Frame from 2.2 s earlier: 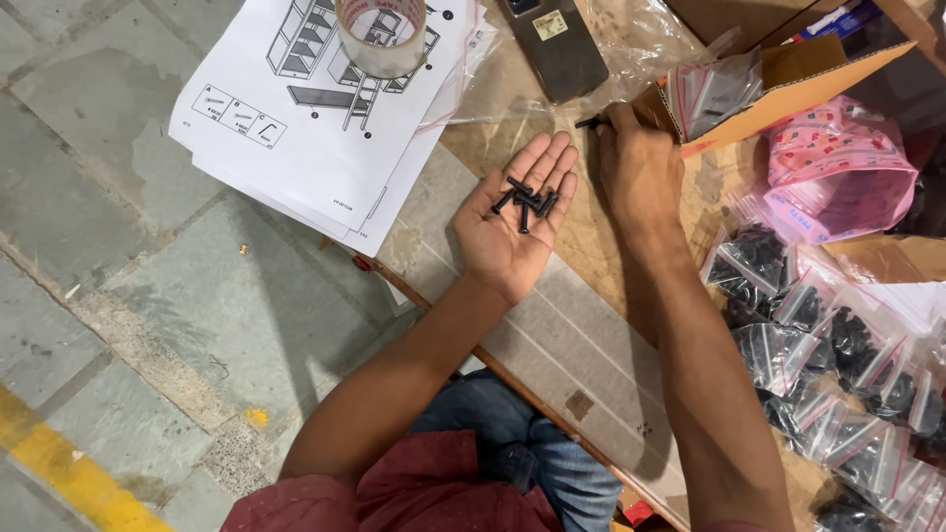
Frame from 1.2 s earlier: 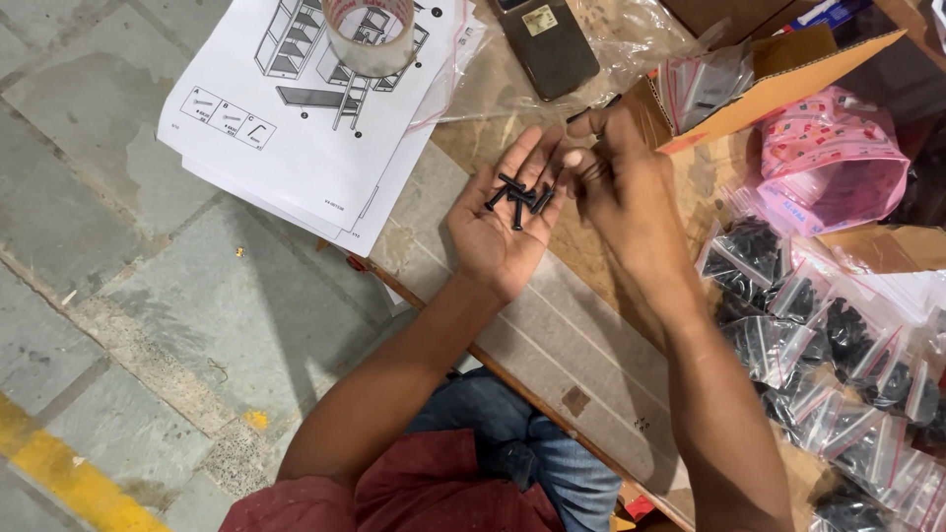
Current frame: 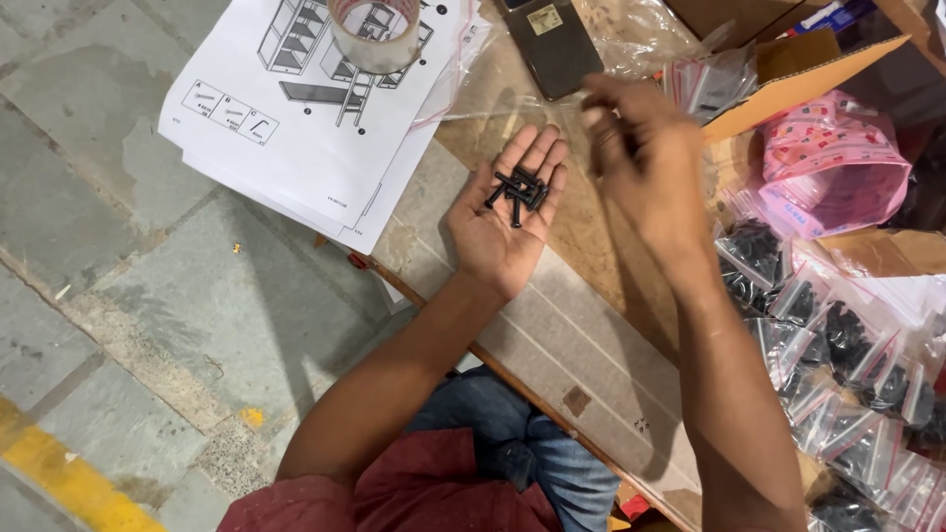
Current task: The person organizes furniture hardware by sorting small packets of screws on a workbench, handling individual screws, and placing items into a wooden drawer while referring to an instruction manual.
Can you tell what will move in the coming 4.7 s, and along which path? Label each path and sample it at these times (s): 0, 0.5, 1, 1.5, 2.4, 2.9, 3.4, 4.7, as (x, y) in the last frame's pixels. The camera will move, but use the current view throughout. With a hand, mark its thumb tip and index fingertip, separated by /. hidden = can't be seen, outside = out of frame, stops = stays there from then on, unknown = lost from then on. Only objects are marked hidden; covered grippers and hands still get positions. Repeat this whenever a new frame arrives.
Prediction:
right hand: (592, 117)/(585, 93) (589, 136)/(601, 127) (595, 123)/(590, 107) (589, 155)/(573, 128) (588, 119)/(590, 95) (662, 116)/(646, 89) (596, 144)/(608, 130) (615, 144)/(611, 118)

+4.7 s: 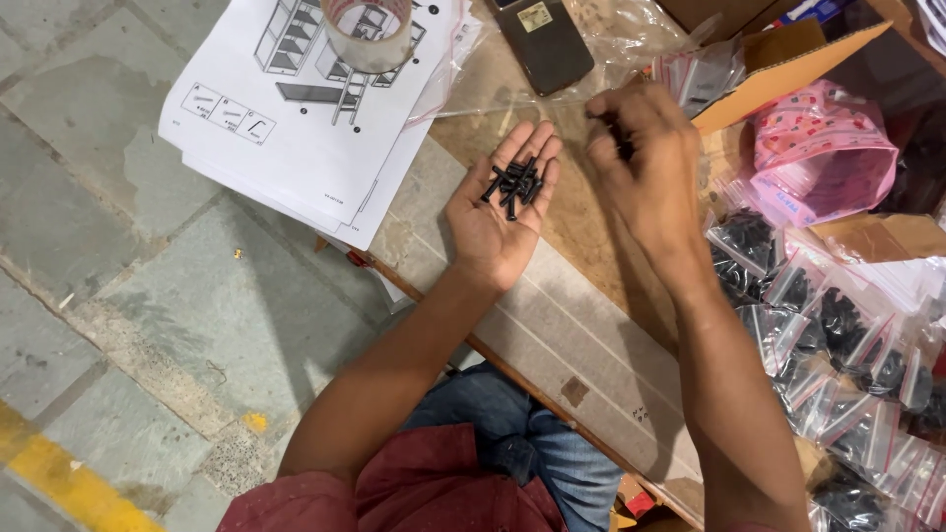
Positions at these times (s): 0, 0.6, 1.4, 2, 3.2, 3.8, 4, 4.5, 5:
bunch of black screws: (516, 183) (516, 183) (513, 182) (511, 178) (578, 182) (589, 187) hidden hidden hidden
left hand: (483, 151)/(531, 123) (485, 153)/(530, 126) (484, 155)/(526, 124) (479, 154)/(521, 121) (619, 167)/(631, 157) (563, 179)/(574, 138) (546, 244)/(551, 216) (563, 320)/(587, 296) (543, 303)/(559, 295)
right hand: (603, 132)/(599, 107) (584, 114)/(596, 116) (592, 158)/(605, 130) (609, 160)/(591, 121) (609, 170)/(589, 163) (604, 147)/(572, 148) (593, 124)/(595, 118) (575, 134)/(575, 125) (556, 129)/(563, 111)

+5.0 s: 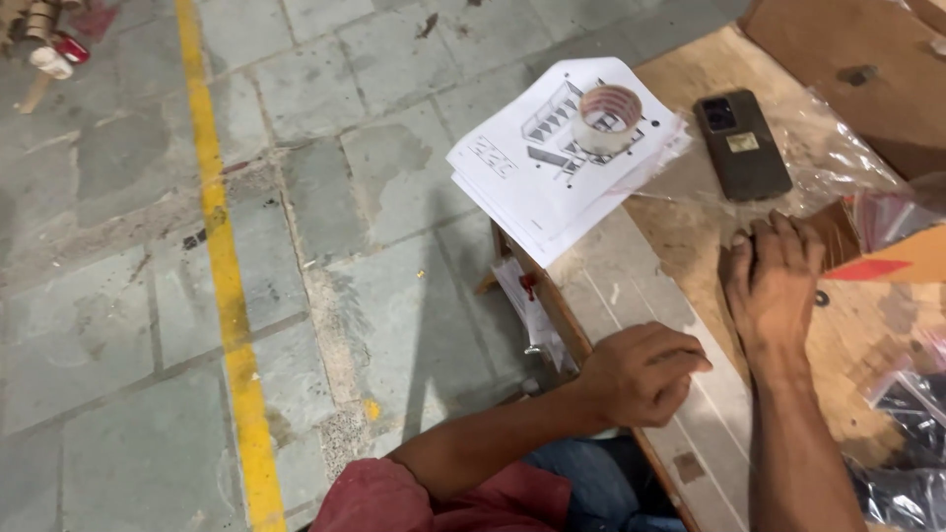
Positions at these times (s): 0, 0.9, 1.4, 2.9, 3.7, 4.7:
wooden drawer: hidden hidden (538, 281) (476, 310) (476, 303) (476, 303)
instruction manual sheets with shelf drawing: hidden hidden hidden (507, 292) (448, 355) (411, 344)
left hand: (683, 371)/(703, 368) (670, 363)/(689, 361) (528, 289)/(521, 272) (396, 349)/(395, 339) (400, 392)/(428, 316) (341, 324)/(268, 272)
right hand: (744, 242)/(755, 230) (816, 254)/(820, 213) (778, 280)/(779, 232) (544, 343)/(540, 316) (489, 388)/(499, 341) (535, 412)/(538, 392)

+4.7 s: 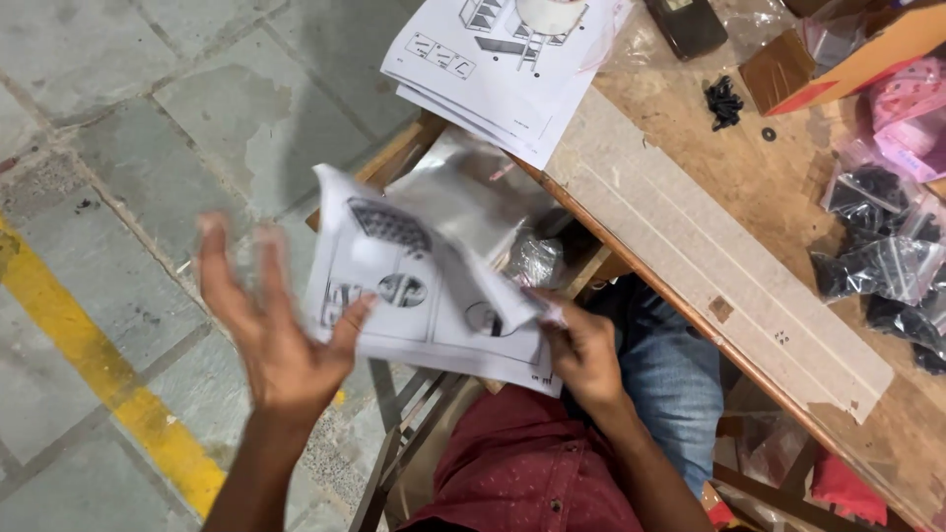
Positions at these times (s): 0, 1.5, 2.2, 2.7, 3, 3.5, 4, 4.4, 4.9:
instruction manual sheets with shelf drawing: (429, 288) (235, 230) (302, 228) (315, 235) (321, 228) (348, 217) (351, 210) (348, 212) (356, 216)
stack of clear plastic bags: (466, 199) (429, 231) (440, 196) (428, 209) (428, 209) (428, 209) (428, 209) (428, 209) (437, 247)
green label sheets: hidden (494, 137) (494, 137) (494, 137) (494, 137) (494, 137) (494, 137) (494, 137) (460, 128)
small cream sheet with round sticker: hidden (580, 198) (580, 198) (570, 201) (564, 202) (555, 204) (487, 221) (474, 217) (473, 228)
left hand: (365, 286)/(266, 235) (218, 256)/(210, 241) (251, 256)/(237, 236) (277, 257)/(250, 231) (278, 263)/(248, 228) (301, 262)/(283, 238) (309, 244)/(298, 235) (300, 234)/(296, 231) (311, 243)/(298, 232)
right hand: (550, 317)/(542, 298) (468, 294)/(462, 276) (481, 285)/(447, 245) (591, 217)/(605, 198) (577, 237)/(572, 234) (575, 251)/(542, 205) (506, 251)/(496, 206) (503, 263)/(476, 217) (475, 157)/(485, 120)

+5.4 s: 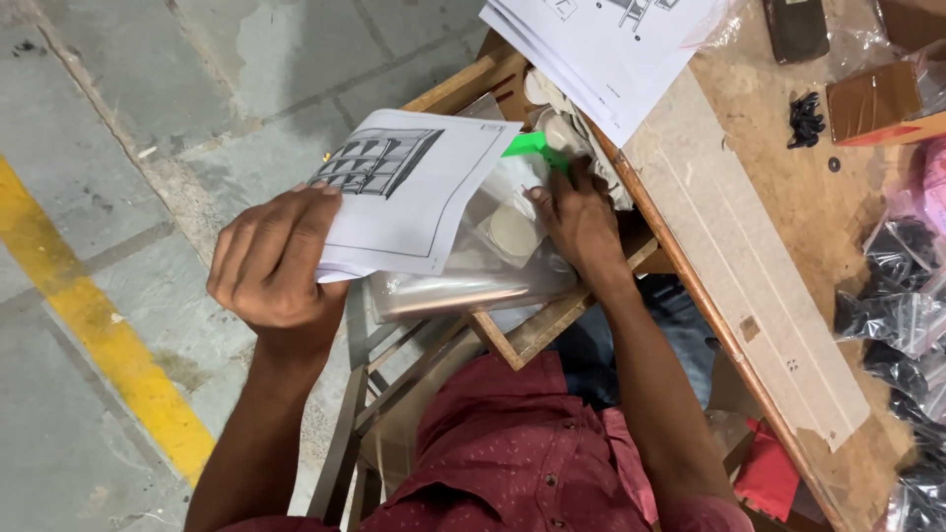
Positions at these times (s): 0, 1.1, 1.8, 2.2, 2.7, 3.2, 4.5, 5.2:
instruction manual sheets with shelf drawing: (396, 189) (406, 198) (408, 199) (410, 194) (401, 190) (398, 192) (575, 250) (641, 221)
stack of clear plastic bags: (473, 244) (543, 152) (534, 189) (531, 175) (537, 135) (539, 132) hidden hidden
green label sheets: (532, 146) (521, 180) (529, 127) (533, 95) (534, 80) (543, 79) (544, 110) hidden
bundle of small red-striped zip bags: (514, 315) (514, 315) (520, 308) (542, 260) (571, 197) (569, 192) hidden hidden
left hand: (362, 223)/(333, 195) (342, 227)/(326, 193) (355, 235)/(331, 198) (351, 231)/(330, 192) (348, 238)/(321, 193) (345, 246)/(321, 195) (596, 260)/(614, 218) (590, 275)/(608, 199)
right hand: (534, 187)/(551, 166) (604, 200)/(598, 175) (533, 269)/(509, 205) (530, 254)/(509, 202) (594, 179)/(575, 140) (593, 175)/(582, 138) (657, 319)/(649, 298) (614, 326)/(608, 306)

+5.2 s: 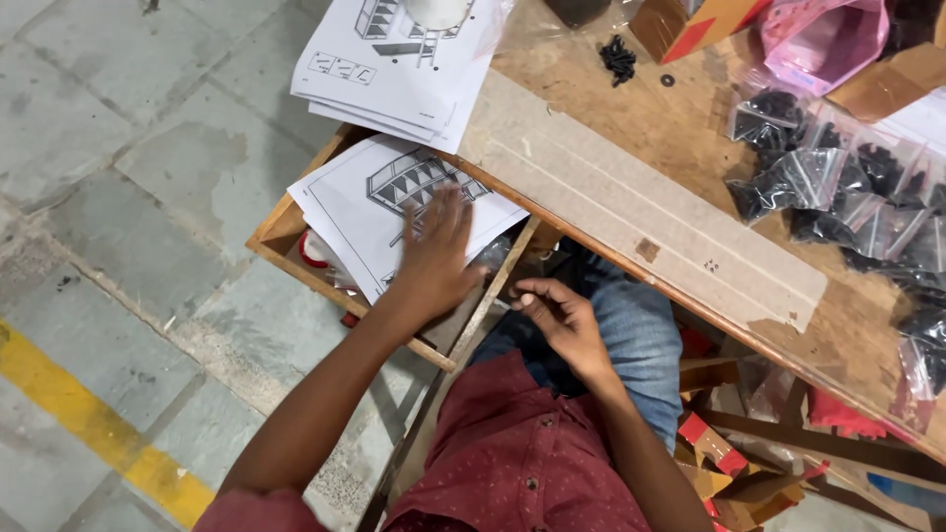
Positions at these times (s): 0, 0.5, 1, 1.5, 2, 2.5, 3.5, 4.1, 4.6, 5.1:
wooden drawer: (399, 236) (399, 236) (396, 226) (412, 194) (454, 190) (478, 192) hidden hidden hidden hidden
left hand: (487, 267)/(467, 200) (476, 276)/(489, 234) (469, 335)/(478, 299) (523, 274)/(525, 241) (541, 229)/(545, 198) (538, 227)/(537, 198) (502, 210)/(511, 198) (490, 210)/(508, 194) (490, 215)/(510, 195) (491, 219)/(512, 198)
right hand: (525, 301)/(517, 287) (521, 311)/(515, 295) (522, 310)/(527, 276) (514, 317)/(521, 280) (531, 324)/(528, 302) (567, 354)/(562, 336) (567, 370)/(559, 349) (557, 367)/(552, 346) (560, 364)/(553, 346) (573, 362)/(565, 342)

